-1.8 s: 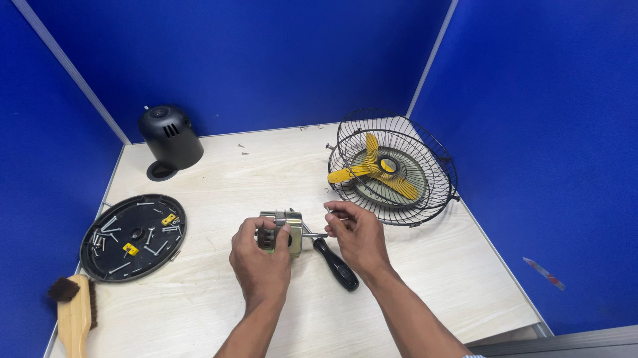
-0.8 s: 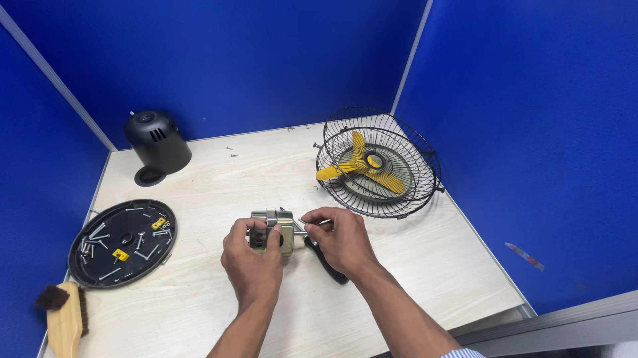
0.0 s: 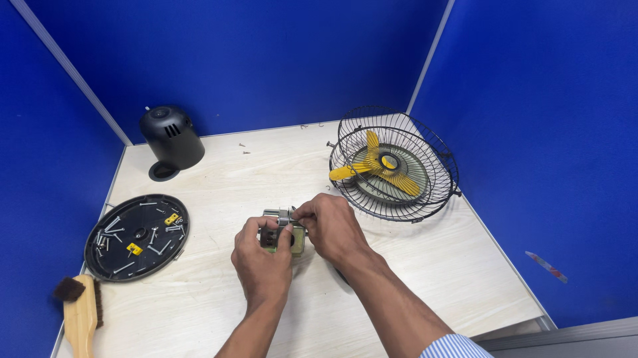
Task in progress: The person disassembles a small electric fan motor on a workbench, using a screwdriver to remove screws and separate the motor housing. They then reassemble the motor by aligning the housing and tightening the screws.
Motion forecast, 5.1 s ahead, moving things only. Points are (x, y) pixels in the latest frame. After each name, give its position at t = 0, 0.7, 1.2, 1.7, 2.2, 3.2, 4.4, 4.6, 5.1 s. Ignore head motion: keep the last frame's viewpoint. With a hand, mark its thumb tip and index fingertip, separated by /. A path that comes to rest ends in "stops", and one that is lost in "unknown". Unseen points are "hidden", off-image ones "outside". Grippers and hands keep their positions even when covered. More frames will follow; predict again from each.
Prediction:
black-handled screwdriver: (327, 246) (327, 246) (327, 246) (327, 246) (327, 246) (327, 246) (327, 246) (327, 246) (343, 237)
small silver screw: hidden hidden hidden hidden hidden hidden (295, 206) (295, 206) (312, 203)
left hand: (289, 230)/(277, 229) (290, 228)/(279, 229) (281, 226)/(276, 230) (280, 225)/(274, 228) (282, 229)/(275, 228) (301, 237)/(285, 229) (288, 229)/(284, 225) stops
right hand: (305, 219)/(295, 214) (299, 224)/(305, 215) (297, 225)/(307, 213) (297, 227)/(308, 213) (298, 227)/(309, 212) (299, 224)/(306, 210) (338, 221)/(339, 214) (335, 245)/(338, 229) (341, 244)/(346, 240)

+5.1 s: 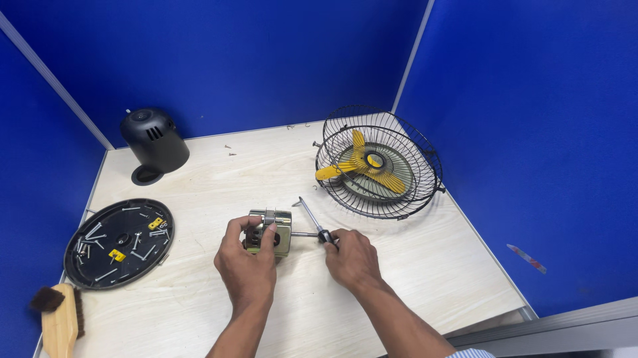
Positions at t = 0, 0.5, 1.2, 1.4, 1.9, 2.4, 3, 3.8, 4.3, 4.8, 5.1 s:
black-handled screwdriver: (326, 238) (342, 235) (358, 240) (346, 233) (337, 233) (335, 232) (333, 234) stops
small silver screw: (296, 204) (310, 209) (301, 217) stops
right hand: (326, 244)/(332, 239) (341, 237)/(344, 230) (340, 227)/(339, 219) (327, 224)/(327, 220) (312, 235)/(311, 230) (309, 233)/(308, 229) (308, 232)/(308, 231) (296, 235)/(304, 229) (297, 228)/(302, 225) (298, 224)/(303, 233) (297, 238)/(302, 229)

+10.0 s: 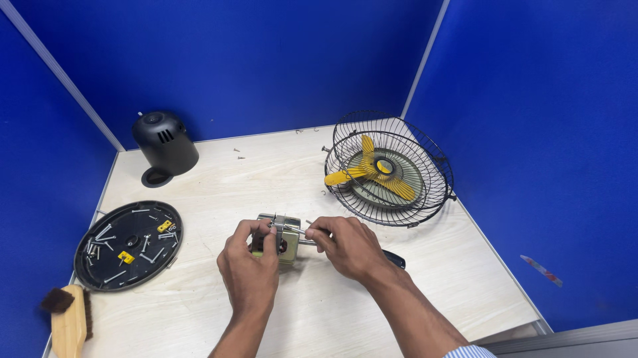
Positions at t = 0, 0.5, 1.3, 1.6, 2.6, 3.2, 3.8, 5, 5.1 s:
metal fan motor: (277, 237) (278, 237) (277, 239) (276, 238) (279, 237) (279, 236) (279, 236) (261, 234) (261, 234)
black-handled screwdriver: (341, 244) (341, 246) (340, 247) (340, 245) (342, 246) (341, 246) (340, 246) (324, 245) (323, 246)
left hand: (271, 234)/(271, 234) (270, 234)/(269, 232) (271, 235)/(267, 228) (270, 235)/(267, 228) (298, 246)/(270, 221) (299, 251)/(271, 224) (299, 249)/(270, 221) (278, 252)/(256, 220) (277, 251)/(257, 222)
right hand: (310, 236)/(313, 244) (308, 241)/(311, 242) (308, 243)/(313, 236) (307, 246)/(313, 243) (311, 245)/(317, 240) (311, 244)/(317, 246) (312, 243)/(316, 245) (307, 255)/(306, 242) (305, 259)/(305, 244)

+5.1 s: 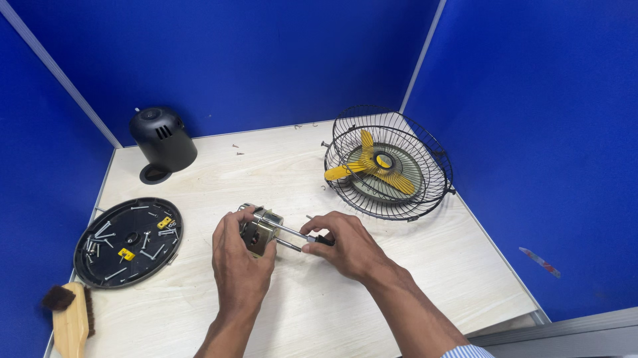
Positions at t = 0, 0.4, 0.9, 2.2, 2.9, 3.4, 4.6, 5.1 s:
metal fan motor: (259, 229) (258, 228) (254, 226) (247, 225) stops
black-handled screwdriver: (322, 240) (316, 243) (315, 242) (307, 237) stops
left hand: (276, 246)/(255, 217) (274, 246)/(254, 218) (270, 245)/(250, 220) (263, 243)/(244, 219) (260, 244)/(240, 217) (260, 245)/(240, 218) (257, 245)/(224, 210) (258, 247)/(226, 214)
right hand: (304, 253)/(304, 238) (307, 260)/(309, 239) (305, 255)/(312, 235) (307, 240)/(312, 248) (306, 249)/(314, 247) (306, 241)/(313, 250) stops

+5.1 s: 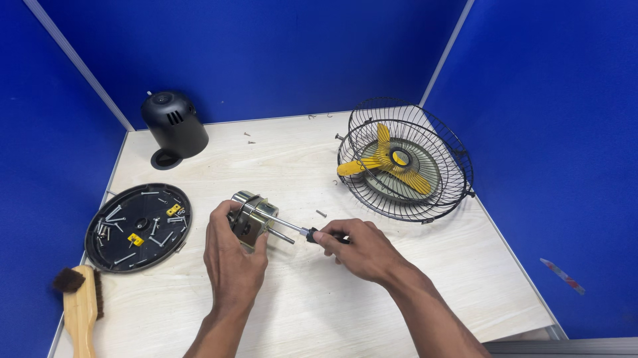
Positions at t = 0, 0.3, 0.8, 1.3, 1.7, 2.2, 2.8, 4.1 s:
right hand: (315, 241)/(322, 250) (315, 249)/(322, 248) (315, 241)/(322, 256) (317, 250)/(331, 245) (318, 256)/(332, 242) (317, 250)/(325, 249) (316, 228)/(325, 253) (314, 242)/(319, 252)

